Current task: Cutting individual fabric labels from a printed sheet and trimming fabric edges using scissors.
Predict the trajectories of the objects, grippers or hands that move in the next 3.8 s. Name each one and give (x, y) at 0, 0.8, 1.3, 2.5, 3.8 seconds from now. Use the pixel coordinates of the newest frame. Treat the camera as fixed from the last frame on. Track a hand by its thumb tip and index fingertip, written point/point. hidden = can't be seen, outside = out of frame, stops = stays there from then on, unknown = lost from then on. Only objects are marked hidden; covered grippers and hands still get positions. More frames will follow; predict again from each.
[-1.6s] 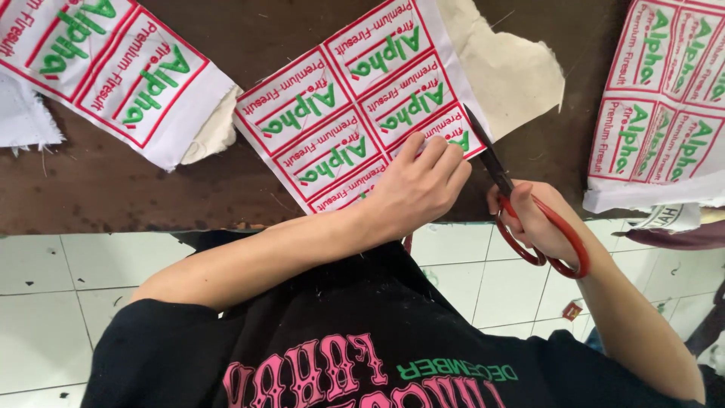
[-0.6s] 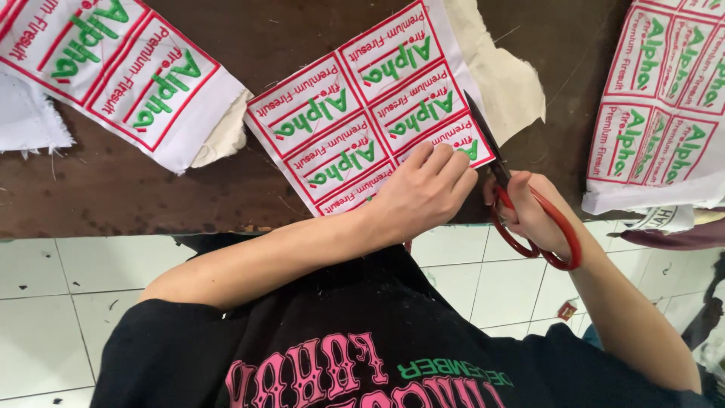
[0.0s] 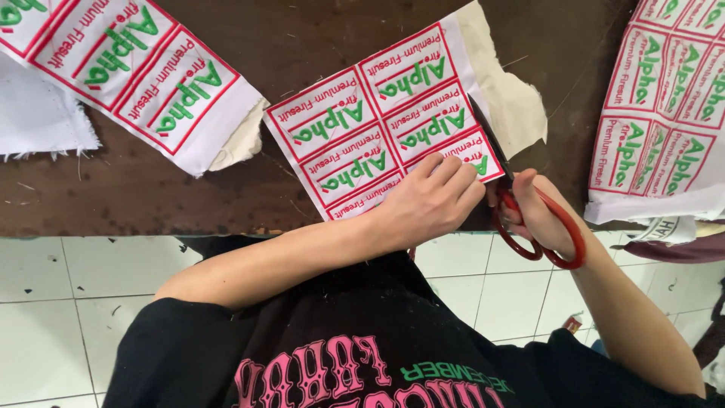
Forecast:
red-handled scissors: (512, 188) (533, 193) (553, 222) (524, 187) (526, 169)
six-label Alpha sheet: (383, 130) (411, 134) (404, 145) (397, 156) (397, 166)
white offcut with cream backing: (504, 91) (547, 71) (534, 45) (527, 41) (529, 66)
left hand: (475, 186)/(465, 189) (477, 101)/(436, 0) (454, 78)/(440, 104) (452, 86)/(441, 117) (467, 86)/(451, 115)
right hand: (526, 162)/(505, 214) (543, 204)/(505, 210) (607, 250)/(519, 242) (537, 215)/(467, 162) (524, 202)/(483, 176)

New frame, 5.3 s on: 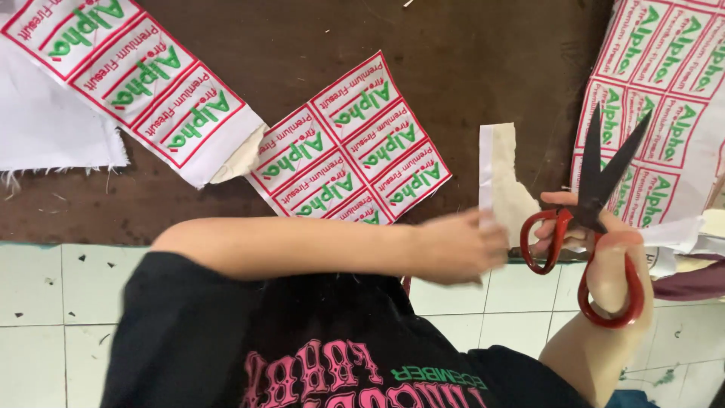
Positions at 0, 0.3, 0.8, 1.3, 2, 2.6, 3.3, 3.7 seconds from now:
red-handled scissors: (587, 221) (571, 229) (558, 235) (510, 237) (536, 286) (553, 282) (548, 285) (554, 272)
six-label Alpha sheet: (349, 153) (349, 153) (355, 163) (219, 171) (265, 119) (476, 148) (488, 71) (526, 31)
narrow strip of Alpha labels: (136, 77) (136, 77) (136, 77) (136, 77) (87, 50) (429, 23) (461, 146) (484, 78)
white offcut with cream backing: (502, 187) (503, 192) (503, 192) (494, 212) (502, 267) hidden hidden hidden
left hand: (477, 290)/(498, 261) (375, 102)/(338, 26) (364, 110)/(326, 58) (337, 22)/(352, 48) (230, 106)/(188, 77) (446, 92)/(458, 79) (455, 47)/(438, 26) (502, 112)/(512, 33)
right hand: (633, 237)/(546, 202) (584, 230)/(535, 213) (572, 245)/(529, 225) (478, 236)/(526, 218) (513, 303)/(525, 313) (531, 282)/(531, 282) (531, 282)/(526, 278) (537, 271)/(532, 266)

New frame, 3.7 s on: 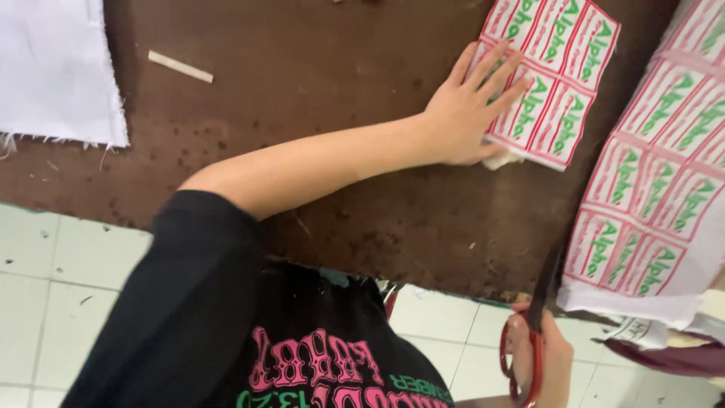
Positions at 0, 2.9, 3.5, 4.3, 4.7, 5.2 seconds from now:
red-handled scissors: (535, 323) (428, 314) (389, 294) (385, 287) (437, 335) (429, 329)
six-label Alpha sheet with loose threads: hidden (359, 140) (343, 140) (332, 145) (335, 151) (297, 166)
frayed white offcut strip: hidden (315, 214) (266, 156) (257, 149) (372, 236) (380, 170)
left hand: (509, 153)/(531, 77) (326, 131)/(298, 57) (339, 242)/(341, 228) (324, 227)/(320, 208) (329, 239)/(304, 219) (337, 200)/(289, 153)
right hand: (518, 319)/(514, 312) (444, 339)/(407, 312) (400, 300)/(373, 309) (405, 283)/(366, 300) (457, 351)/(411, 336) (452, 352)/(403, 320)

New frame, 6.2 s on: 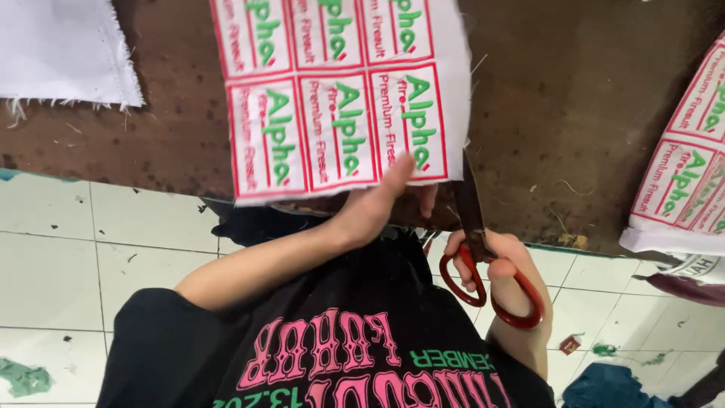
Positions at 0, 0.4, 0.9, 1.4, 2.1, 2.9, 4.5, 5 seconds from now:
red-handled scissors: (478, 247) (449, 240) (450, 241) (449, 245) (452, 241) (453, 240) (463, 247) (470, 250)
six-label Alpha sheet with loose threads: (334, 74) (325, 91) (344, 91) (343, 95) (348, 101) (353, 117) (362, 127) (361, 138)
frayed white offcut strip: (453, 74) (444, 78) (467, 81) (465, 84) (470, 84) (474, 77) (485, 78) (482, 65)
left hand: (407, 150)/(431, 195) (423, 161)/(411, 193) (434, 179)/(418, 205) (439, 185)/(423, 205) (450, 197)/(433, 208) (454, 218)/(438, 216) (409, 54)/(411, 4) (414, 51)/(409, 83)
right hand: (510, 273)/(447, 255) (463, 292)/(413, 225) (468, 284)/(416, 241) (473, 298)/(413, 247) (471, 289)/(418, 246) (475, 283)/(426, 260) (446, 240)/(443, 247) (479, 292)/(444, 266)

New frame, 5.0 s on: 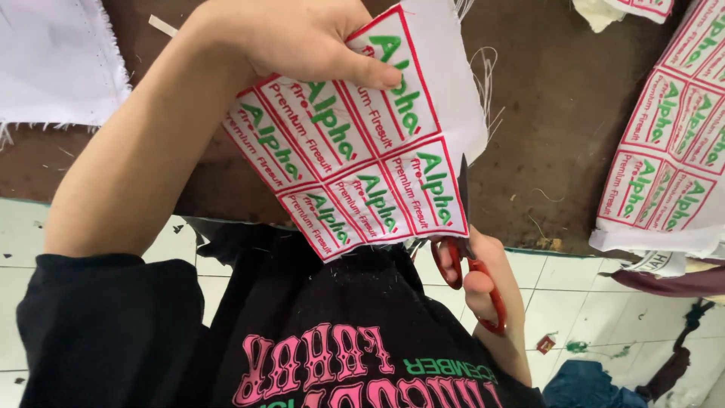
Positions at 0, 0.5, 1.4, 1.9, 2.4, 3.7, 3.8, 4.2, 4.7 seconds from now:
red-handled scissors: (467, 247) (467, 249) (457, 242) (454, 237) (452, 235) (447, 217) (448, 216) (448, 213) (445, 210)
six-label Alpha sheet with loose threads: (353, 159) (340, 163) (335, 171) (336, 173) (335, 184) (338, 194) (342, 194) (344, 198) (350, 201)
frayed white offcut strip: (453, 85) (440, 88) (433, 91) (432, 84) (434, 95) (435, 97) (437, 96) (439, 104) (449, 101)
left hand: (397, 81)/(393, 107) (378, 87)/(385, 107) (381, 104)/(372, 131) (384, 107)/(376, 132) (387, 124)/(371, 149) (400, 139)/(366, 164) (403, 131)/(367, 168) (405, 137)/(368, 167) (404, 128)/(390, 163)
right hand: (482, 281)/(445, 266) (495, 290)/(436, 253) (475, 284)/(438, 251) (472, 276)/(439, 251) (463, 277)/(430, 248) (454, 255)/(407, 202) (455, 254)/(407, 195) (455, 249)/(408, 195) (452, 245)/(403, 193)

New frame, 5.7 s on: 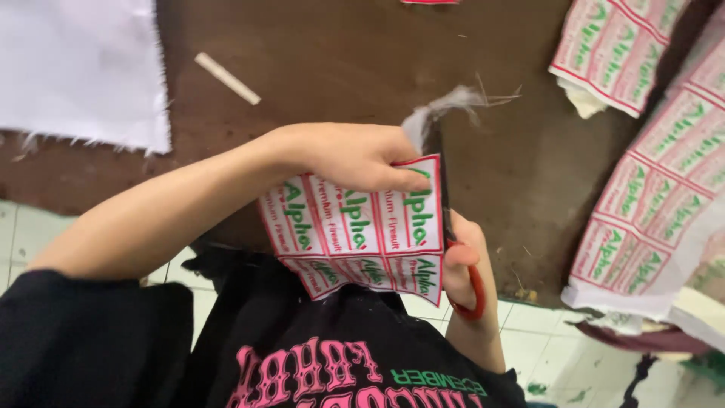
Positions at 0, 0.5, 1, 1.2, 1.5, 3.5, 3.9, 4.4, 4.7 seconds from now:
red-handled scissors: (450, 232) (492, 286) (569, 294) (604, 298) (542, 256) (487, 276) (492, 298) (475, 286) (488, 295)
six-label Alpha sheet with loose threads: (357, 236) (398, 250) (605, 263) (563, 239) (465, 212) (645, 54) stops
frayed white offcut strip: (431, 116) (401, 108) hidden hidden hidden hidden hidden hidden hidden
folded white fabric with labels: (79, 70) (79, 70) (79, 70) (79, 70) (79, 70) outside (226, 160) (252, 168) (199, 184)
left hand: (419, 186)/(387, 198) (440, 117)/(429, 125) (443, 348)/(472, 302) (463, 262)/(488, 228) (426, 210)/(434, 202) outside (186, 15)/outside (300, 214)/(295, 211) (231, 161)/(237, 147)
right hand: (474, 259)/(399, 222) (447, 284)/(473, 280) (532, 343)/(545, 315) (516, 280)/(533, 256) (504, 245)/(513, 227) (500, 307)/(455, 254) (539, 333)/(454, 265) (503, 316)/(443, 258) (516, 325)/(458, 269)

